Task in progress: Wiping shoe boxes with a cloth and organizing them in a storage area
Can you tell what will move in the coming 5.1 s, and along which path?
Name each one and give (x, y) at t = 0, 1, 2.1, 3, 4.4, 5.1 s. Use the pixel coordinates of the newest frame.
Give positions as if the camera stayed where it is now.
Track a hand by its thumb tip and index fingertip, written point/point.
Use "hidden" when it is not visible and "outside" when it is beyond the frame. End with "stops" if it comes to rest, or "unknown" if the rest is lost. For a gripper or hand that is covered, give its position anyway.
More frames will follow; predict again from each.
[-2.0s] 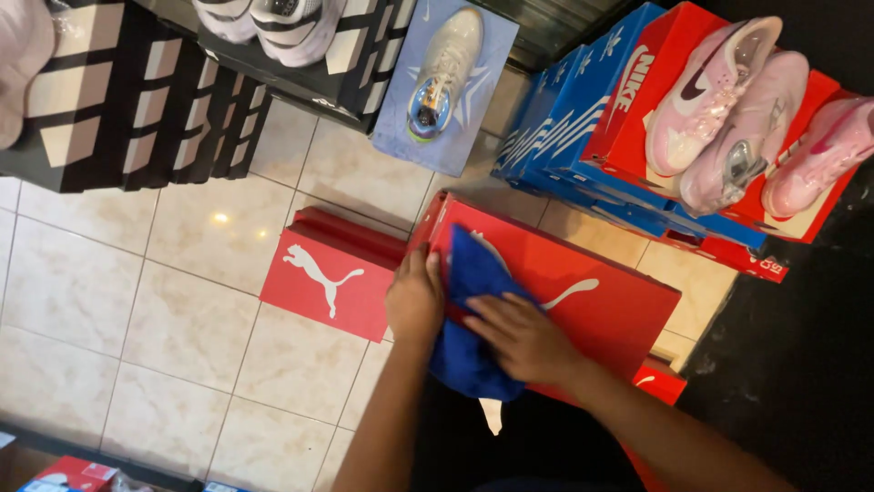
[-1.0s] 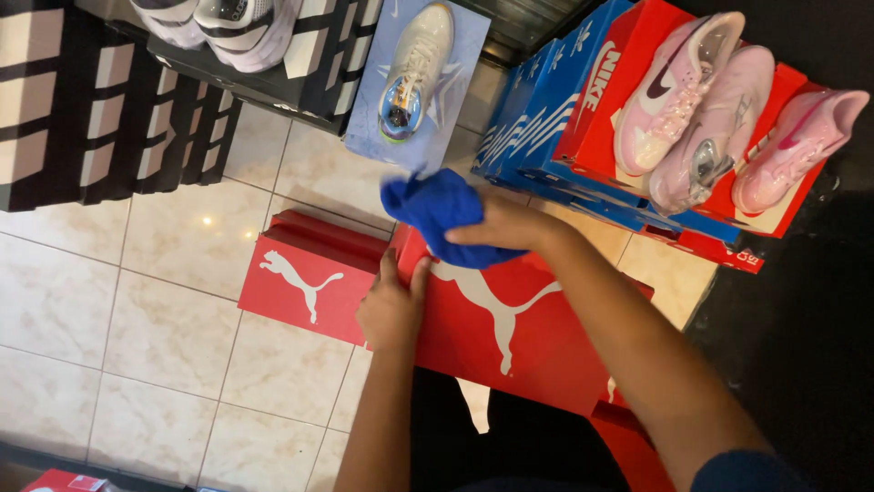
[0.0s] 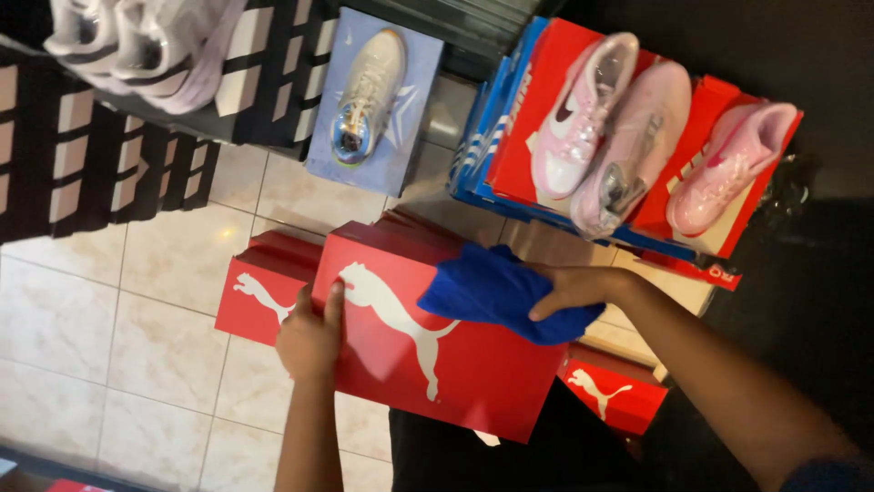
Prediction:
blue cloth: (503, 291) (485, 269) (530, 305) (547, 315) (544, 389) (326, 401)
red Puma shoe box: (434, 331) (441, 335) (429, 318) (429, 312) stops
left hand: (339, 288)/(314, 294) (339, 288)/(318, 289) (328, 288)/(324, 276) (319, 283)/(334, 286) (326, 287)/(324, 276) (305, 289)/(314, 274)
right hand: (520, 324)/(509, 277) (432, 313)/(437, 293) (483, 342)/(523, 283) (538, 334)/(538, 318) (532, 364)/(513, 359) (308, 433)/(315, 402)

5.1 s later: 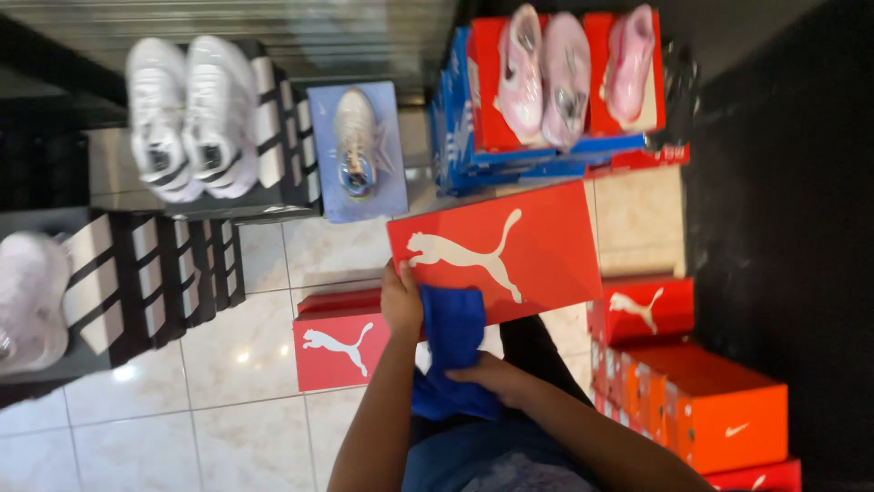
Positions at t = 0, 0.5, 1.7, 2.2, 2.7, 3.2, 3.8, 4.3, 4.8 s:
blue cloth: (452, 348) (511, 352) (420, 296) (448, 369) (444, 211) (523, 127) (492, 114) (563, 113) (575, 122)
red Puma shoe box: (494, 256) (508, 281) (525, 285) (544, 303) (539, 245) (521, 208) (513, 186) stops
left hand: (402, 265)/(401, 259) (521, 384)/(501, 341) (417, 289)/(415, 290) (424, 352)/(435, 353) (463, 213)/(413, 211) (566, 150)/(554, 115) (548, 141)/(532, 120) (592, 157)/(591, 118) (612, 173)/(611, 130)
right hand: (450, 372)/(442, 358) (527, 349)/(503, 344) (577, 292)/(606, 260) (605, 299)/(607, 264) (627, 185)/(607, 162) (613, 183)/(599, 140) (616, 172)/(593, 134) stops

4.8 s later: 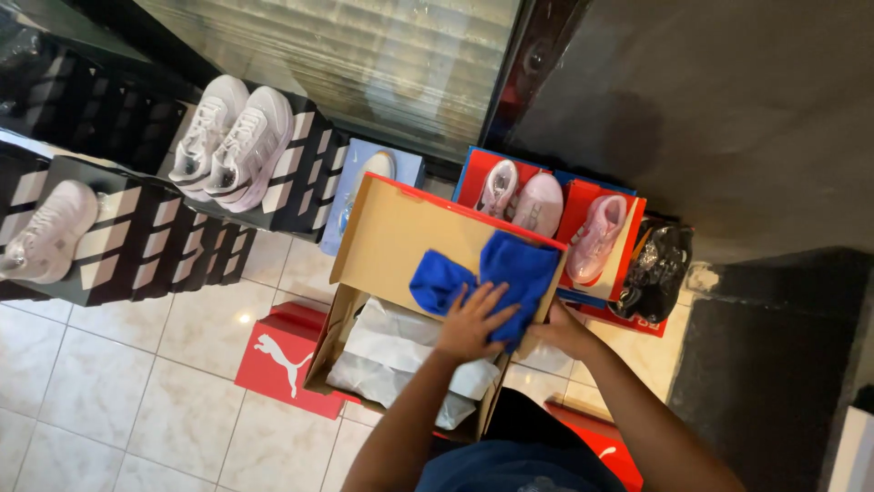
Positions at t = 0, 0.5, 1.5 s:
left hand: (503, 339)/(513, 303) (512, 325)/(527, 307) (502, 315)/(510, 280)

